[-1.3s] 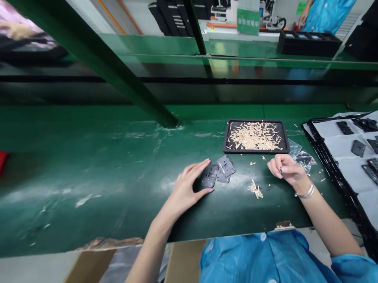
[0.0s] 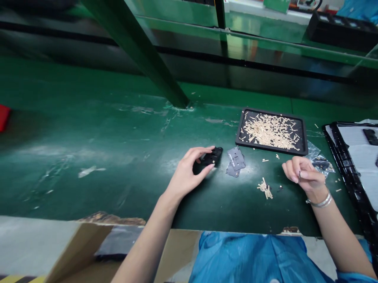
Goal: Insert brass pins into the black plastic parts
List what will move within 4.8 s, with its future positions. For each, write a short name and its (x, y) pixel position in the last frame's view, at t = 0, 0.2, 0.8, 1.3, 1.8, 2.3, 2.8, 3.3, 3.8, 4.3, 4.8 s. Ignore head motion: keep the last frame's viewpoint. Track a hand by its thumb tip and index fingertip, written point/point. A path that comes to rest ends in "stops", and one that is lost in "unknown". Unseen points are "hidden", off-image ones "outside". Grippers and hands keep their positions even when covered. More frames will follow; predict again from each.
black plastic plate with cutout: (210, 159) (206, 147) (263, 168) (258, 163) (259, 162) (258, 162) (262, 163) stops
small black flex component: (299, 175) (300, 174) (275, 176) (270, 173) (270, 174) (269, 172) (271, 172) (275, 167) (271, 171) stops
left hand: (215, 164)/(213, 153) (208, 146)/(207, 149) (267, 162)/(255, 163) (262, 158)/(251, 159) (262, 158)/(251, 159) (260, 156)/(251, 162) (268, 166)/(262, 162) (267, 165)/(255, 161) (267, 166)/(254, 162) stops
right hand: (301, 175)/(300, 178) (302, 177)/(301, 179) (274, 176)/(278, 177) (273, 175)/(275, 178) (272, 178)/(274, 180) (272, 175)/(275, 178) (270, 174)/(273, 178) (277, 169)/(279, 173) (274, 174)/(277, 178) stops

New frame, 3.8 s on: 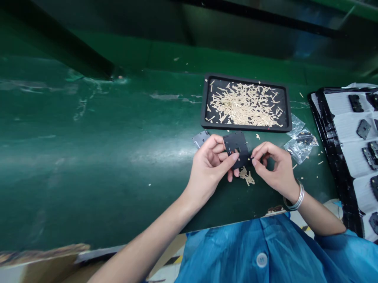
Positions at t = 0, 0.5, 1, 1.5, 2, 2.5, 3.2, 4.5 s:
right hand: (254, 161)/(257, 166) (253, 161)/(256, 166) (250, 163)/(255, 168) (249, 162)/(254, 166) (248, 163)/(254, 165) (247, 161)/(254, 165) (247, 161)/(254, 165) (250, 156)/(252, 158)

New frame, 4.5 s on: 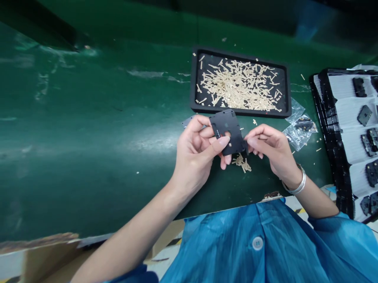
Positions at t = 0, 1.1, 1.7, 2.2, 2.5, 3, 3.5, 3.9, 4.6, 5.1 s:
black plastic plate with cutout: (228, 132) (232, 133) (232, 134) (231, 135) (230, 134) (229, 135) (228, 135) (232, 136) (240, 143) (243, 144)
left hand: (233, 140)/(214, 131) (237, 141)/(220, 132) (238, 141)/(218, 135) (239, 142)/(217, 132) (239, 140)/(216, 135) (236, 141)/(215, 134) (236, 142)/(216, 132) (237, 142)/(225, 130) (242, 148)/(234, 137) (244, 148)/(240, 137)
right hand: (245, 140)/(248, 144) (245, 147)/(250, 150) (244, 148)/(251, 150) (242, 150)/(250, 151) (242, 148)/(249, 149) (242, 148)/(250, 149) (241, 149)/(248, 149) (249, 148)/(248, 149) (244, 162)/(250, 162) (242, 163)/(248, 161)

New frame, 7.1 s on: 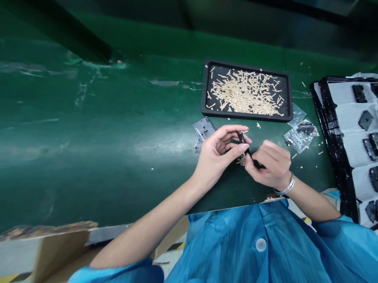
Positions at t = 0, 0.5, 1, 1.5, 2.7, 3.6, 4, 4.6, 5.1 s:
black plastic plate with cutout: (248, 152) (241, 147) (237, 151) (239, 156) (239, 146) (280, 39) stops
small black and gold flex component: hidden hidden hidden hidden hidden (259, 165) (265, 158) (255, 143) (249, 145)
left hand: (250, 145)/(247, 132) (246, 149)/(248, 133) (237, 140)/(236, 143) (241, 148)/(243, 134) (239, 140)/(236, 127) (222, 129)/(217, 115) (246, 145)/(248, 144) (250, 146)/(252, 148) (253, 149)/(248, 156)
right hand: (248, 154)/(255, 170) (246, 151)/(253, 166) (244, 153)/(251, 169) (245, 161)/(261, 168) (246, 150)/(253, 156) (281, 75)/(279, 75) (269, 158)/(269, 160) (258, 140)/(257, 145) (250, 144)/(250, 145)

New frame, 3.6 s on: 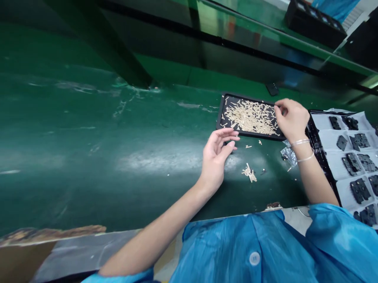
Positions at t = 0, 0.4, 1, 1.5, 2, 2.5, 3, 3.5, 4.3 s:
small black and gold flex component: (263, 171) (266, 167) (261, 152) (258, 153) (258, 152) (257, 156) (255, 159) (248, 144) (252, 148)
left hand: (236, 143)/(233, 133) (253, 156)/(253, 155) (255, 157)/(256, 160) (257, 159)/(252, 166) (256, 158)/(254, 163) (254, 159)/(254, 165) (254, 161)/(256, 167) (250, 149)/(252, 155) (251, 153)/(251, 161)
right hand: (276, 107)/(275, 107) (268, 170)/(268, 172) (260, 153)/(259, 157) (254, 155)/(254, 157) (256, 153)/(255, 155) (257, 157)/(252, 161) (262, 152)/(258, 157) (258, 143)/(254, 145) (256, 151)/(252, 153)

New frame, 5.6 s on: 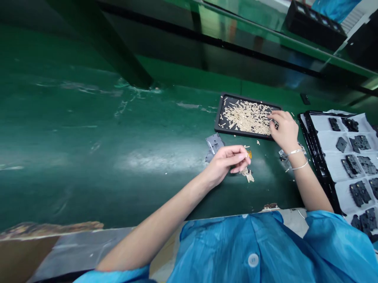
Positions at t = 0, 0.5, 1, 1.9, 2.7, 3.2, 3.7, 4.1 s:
black plastic plate with holes: (215, 142) (215, 142) (215, 142) (218, 148) (241, 151) stops
small black and gold flex component: (249, 155) (250, 157) (250, 160) (259, 150) (253, 155) (250, 158) (248, 160) (248, 162)
left hand: (250, 156)/(247, 164) (249, 156)/(243, 166) (251, 157)/(244, 167) (223, 155)/(211, 140) (243, 150)/(234, 148) (243, 151)/(232, 149) (246, 153)/(232, 150) (246, 154)/(233, 151)
right hand: (274, 122)/(267, 121) (255, 157)/(257, 157) (252, 162)/(252, 166) (257, 152)/(260, 153) (255, 157)/(257, 158) (253, 161)/(255, 164) (250, 163)/(253, 165) (248, 164)/(252, 166)

